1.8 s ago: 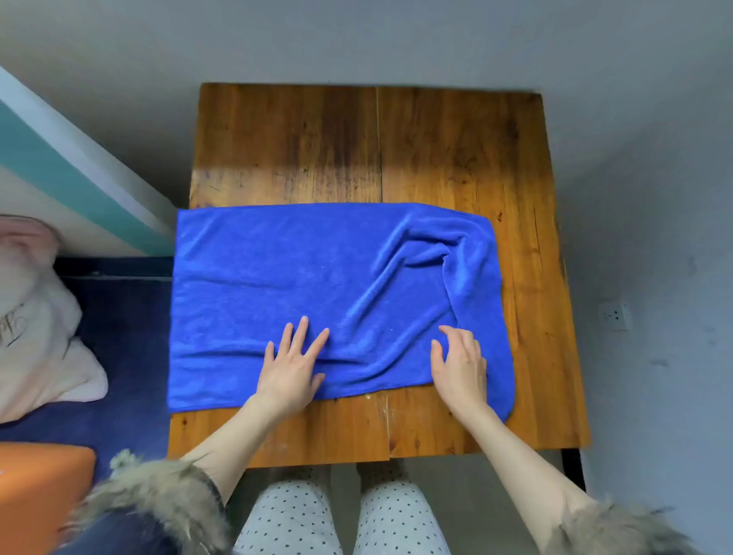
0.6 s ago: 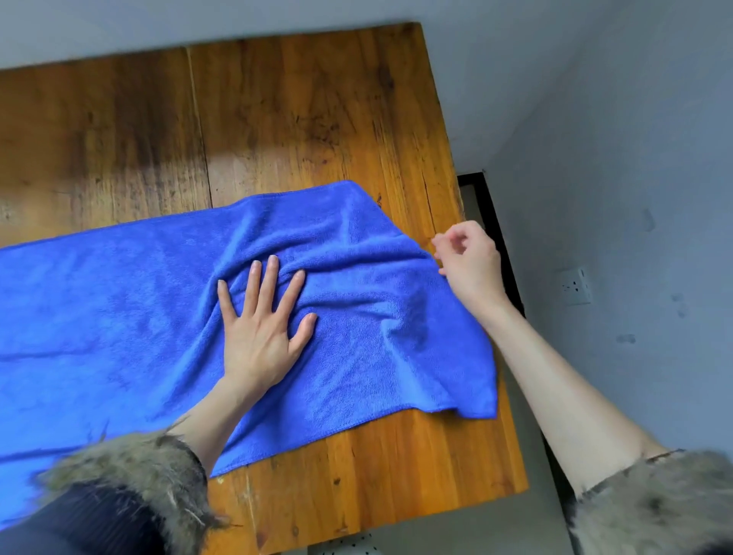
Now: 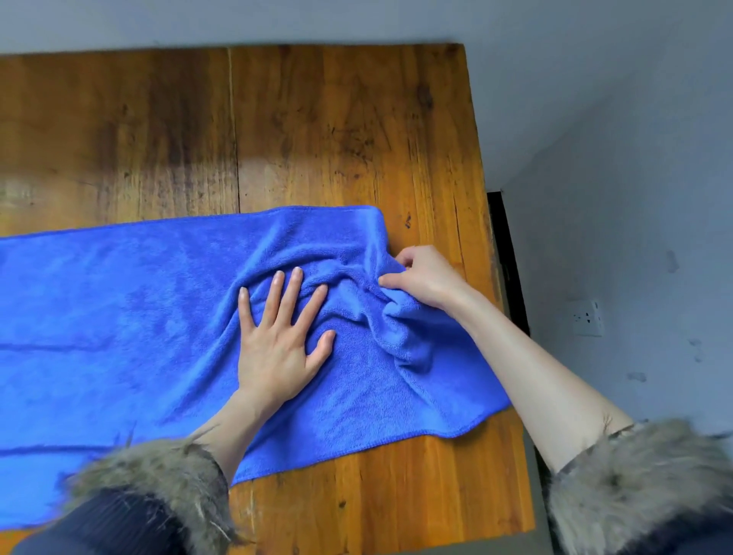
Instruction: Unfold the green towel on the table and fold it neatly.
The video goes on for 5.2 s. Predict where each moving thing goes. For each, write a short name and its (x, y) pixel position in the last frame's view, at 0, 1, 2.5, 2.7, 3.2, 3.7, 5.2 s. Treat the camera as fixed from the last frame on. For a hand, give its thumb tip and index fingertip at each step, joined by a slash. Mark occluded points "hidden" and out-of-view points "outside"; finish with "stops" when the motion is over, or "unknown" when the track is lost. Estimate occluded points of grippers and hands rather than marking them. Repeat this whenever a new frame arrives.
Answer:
blue towel: (229, 343) (238, 338) (270, 342) (273, 345) (272, 351) (250, 359) outside
left hand: (327, 329)/(318, 287) (327, 329)/(318, 286) (402, 367)/(409, 323) (426, 416)/(430, 363) (476, 449)/(462, 412) (432, 389)/(410, 415) outside
right hand: (383, 279)/(392, 279) (470, 185)/(474, 182) (510, 329)/(506, 332) (522, 355)/(531, 372) (523, 394)/(525, 401) (511, 296)/(501, 316) outside

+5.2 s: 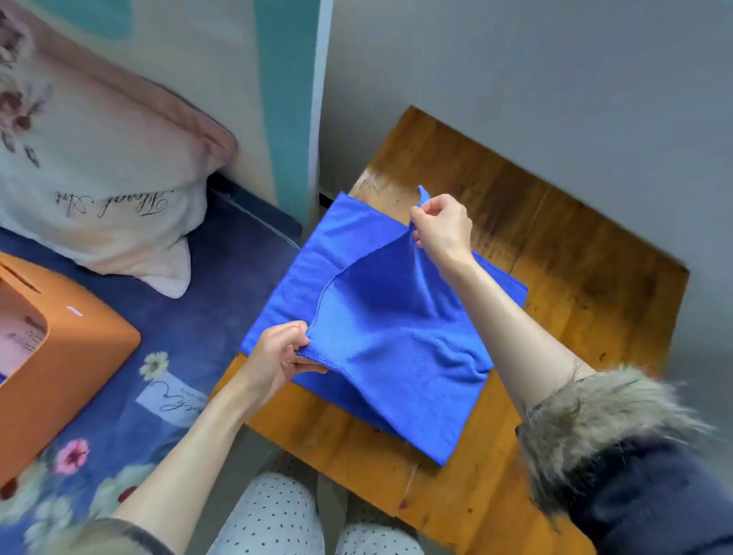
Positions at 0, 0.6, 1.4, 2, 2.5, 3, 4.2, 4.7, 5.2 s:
blue towel: (395, 332) (377, 314) (410, 390) (422, 392) (423, 395) (458, 378) (652, 276) (701, 225) (649, 285)
left hand: (311, 343)/(291, 349) (263, 326)/(267, 334) (362, 286)/(358, 290) (354, 284)/(352, 284) (365, 292)/(362, 294) (408, 252)/(397, 258) outside outside outside
right hand: (418, 212)/(415, 214) (375, 261)/(382, 239) (495, 375)/(505, 374) (511, 323)/(510, 321) (505, 320)/(507, 321) (621, 345)/(624, 348) outside outside outside

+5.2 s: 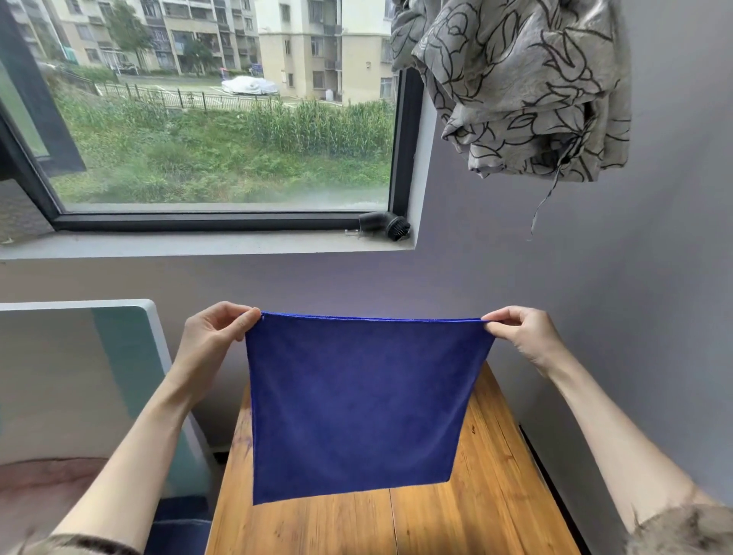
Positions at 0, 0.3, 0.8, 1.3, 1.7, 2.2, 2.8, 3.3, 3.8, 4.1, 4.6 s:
blue towel: (359, 400) (358, 385) (358, 382) (369, 371) (376, 348) (378, 530) (378, 518) (378, 513) (377, 509) (377, 514) (378, 516)
left hand: (258, 311)/(261, 317) (259, 317)/(259, 321) (247, 325)/(249, 310) (274, 314)/(277, 314) (274, 341)/(278, 339) (276, 551)/(280, 553) (299, 468)/(298, 470) (301, 458)/(300, 461) (299, 462)/(295, 448) (366, 508)/(362, 478) (312, 511)/(305, 484)
right hand: (485, 326)/(481, 322) (484, 330)/(478, 325) (474, 326)/(466, 322) (469, 300)/(462, 303) (478, 325)/(470, 323) (485, 522)/(478, 527) (459, 472)/(455, 475) (456, 455)/(454, 457) (446, 451)/(455, 444) (378, 506)/(382, 478) (429, 497)/(437, 473)

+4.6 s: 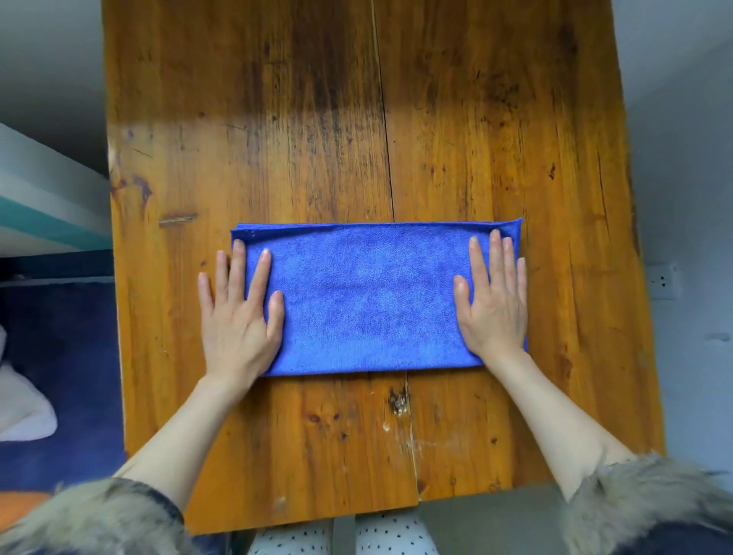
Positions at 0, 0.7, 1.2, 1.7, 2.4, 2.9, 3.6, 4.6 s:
blue towel: (379, 298) (383, 296) (347, 287) (359, 292) (426, 296) (435, 300) (422, 300) (423, 297)
left hand: (276, 292)/(262, 253) (246, 291)/(231, 290) (210, 261)/(203, 259) (242, 275)/(234, 242) (482, 291)/(480, 261) (466, 293)/(474, 272) (389, 222)/(385, 219) (416, 276)/(413, 236)
right hand: (459, 275)/(476, 240) (334, 323)/(342, 278) (296, 295)/(324, 244) (376, 291)/(380, 254) (496, 329)/(478, 318) (485, 322)/(481, 316) (483, 254)/(473, 251) (447, 264)/(467, 221)

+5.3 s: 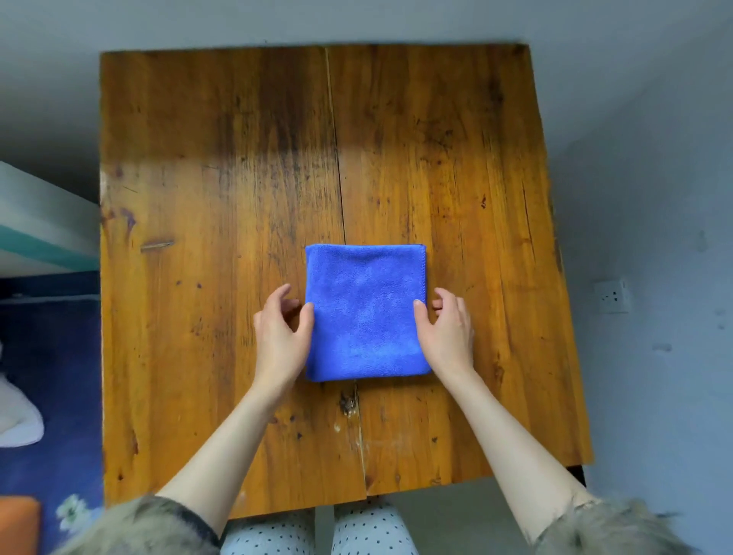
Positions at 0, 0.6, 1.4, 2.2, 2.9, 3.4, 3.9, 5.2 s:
blue towel: (366, 311) (367, 319) outside outside outside outside stops
left hand: (310, 304)/(290, 280) (327, 321)/(310, 292) outside outside outside outside outside outside
right hand: (420, 299)/(434, 285) (402, 300)/(414, 295) (33, 493)/(7, 489) outside outside outside outside outside

